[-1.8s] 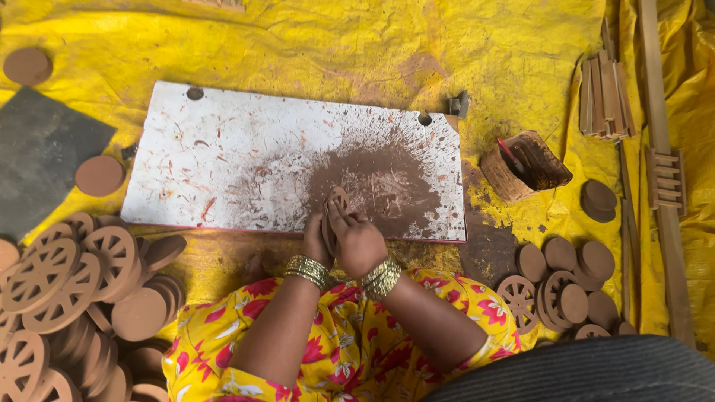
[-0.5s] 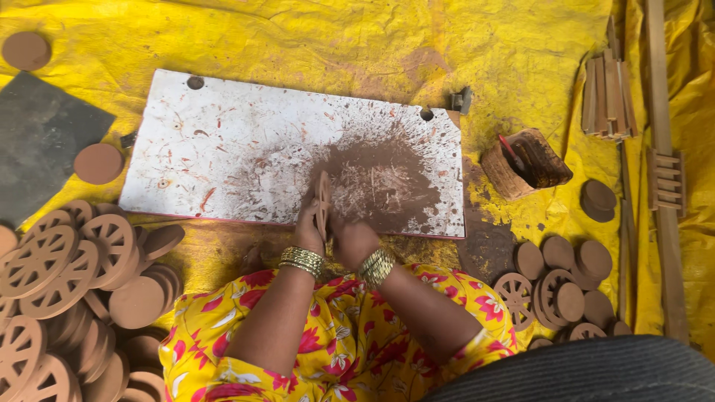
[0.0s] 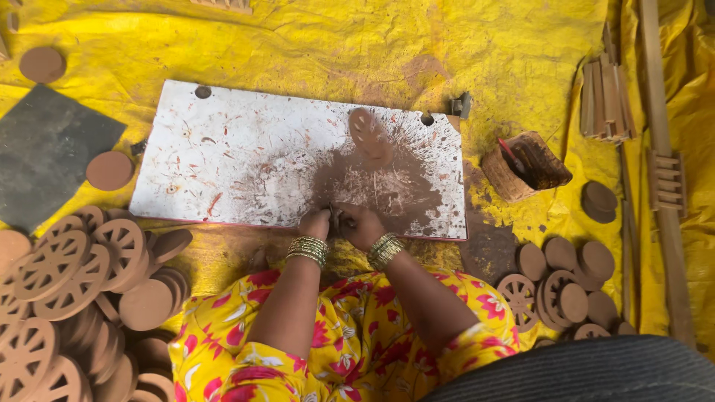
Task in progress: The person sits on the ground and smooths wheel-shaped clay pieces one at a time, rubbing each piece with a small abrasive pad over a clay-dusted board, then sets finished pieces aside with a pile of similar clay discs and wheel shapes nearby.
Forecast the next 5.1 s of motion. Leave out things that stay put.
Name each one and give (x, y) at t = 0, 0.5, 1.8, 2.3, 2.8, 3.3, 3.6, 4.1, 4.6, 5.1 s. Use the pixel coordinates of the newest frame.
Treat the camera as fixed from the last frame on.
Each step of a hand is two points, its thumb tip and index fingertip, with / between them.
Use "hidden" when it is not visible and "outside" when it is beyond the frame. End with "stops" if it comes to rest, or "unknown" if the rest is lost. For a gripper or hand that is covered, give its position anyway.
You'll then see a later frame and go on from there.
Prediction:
brown spoked clay wheel: (369, 136) (369, 136) (405, 102) (403, 100) (342, 187) (370, 203) (346, 200) (340, 208) (347, 208) (339, 207)
small grey abrasive pad: (335, 220) (340, 211) hidden hidden (383, 177) (415, 197) hidden hidden hidden hidden
left hand: (333, 202)/(337, 202) (339, 207)/(343, 203) (392, 273)/(396, 279) (393, 274)/(399, 276) (341, 196)/(366, 195) (340, 185)/(374, 176) (328, 187)/(346, 178) (318, 195)/(337, 189) (319, 196)/(343, 191) (312, 195)/(337, 188)
right hand: (339, 219)/(333, 199) (339, 224)/(331, 202) (408, 112)/(412, 110) (410, 106)/(413, 102) (386, 171)/(373, 169) (418, 192)/(414, 184) (356, 243)/(339, 211) (341, 242)/(330, 212) (337, 232)/(328, 207) (334, 235)/(318, 209)

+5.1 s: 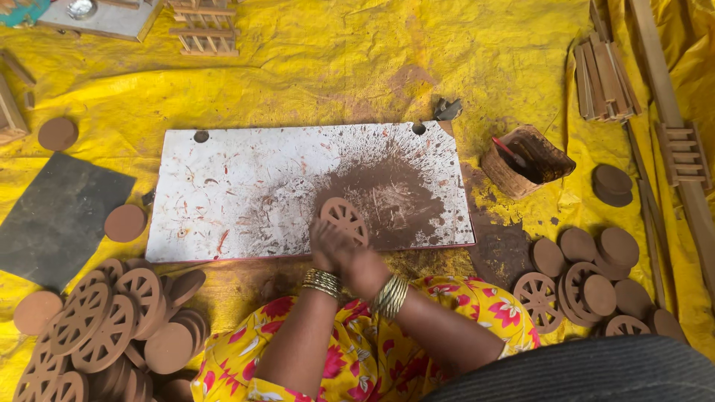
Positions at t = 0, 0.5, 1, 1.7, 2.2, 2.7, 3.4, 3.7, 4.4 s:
brown spoked clay wheel: (344, 226) (357, 224) (356, 219) (356, 221) (350, 217) (321, 199) (354, 210) (352, 225) (350, 218)
small grey abrasive pad: hidden hidden hidden hidden (354, 213) (400, 176) (346, 219) (345, 223) (343, 231)
left hand: (317, 217)/(341, 207) (324, 221)/(347, 207) (320, 206)/(352, 204) (325, 209)/(354, 207) (320, 205)/(347, 197) (297, 192)/(317, 185) (333, 194)/(354, 192) (340, 201)/(357, 204) (327, 208)/(343, 201)
right hand: (342, 255)/(322, 232) (341, 257)/(324, 240) (350, 246)/(329, 237) (346, 241)/(333, 232) (364, 219)/(358, 213) (394, 193)/(395, 183) (347, 229)/(343, 210) (350, 229)/(352, 203) (348, 241)/(334, 214)

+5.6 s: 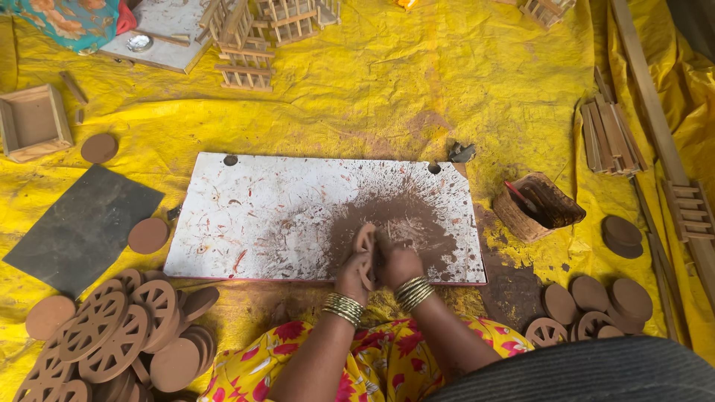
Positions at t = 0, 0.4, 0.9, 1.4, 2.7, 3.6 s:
brown spoked clay wheel: (365, 255) (360, 251) (353, 244) (333, 243) (356, 255) (366, 267)
small grey abrasive pad: hidden hidden (363, 266) (349, 277) (371, 262) (380, 249)
left hand: (365, 252)/(363, 225) (363, 254)/(358, 229) (355, 247)/(353, 232) (330, 238)/(326, 215) (347, 248)/(350, 231) (353, 246)/(368, 243)
right hand: (373, 259)/(375, 230) (368, 273)/(370, 247) (364, 281)/(364, 252) (359, 289)/(346, 268) (365, 275)/(373, 248) (371, 259)/(380, 244)

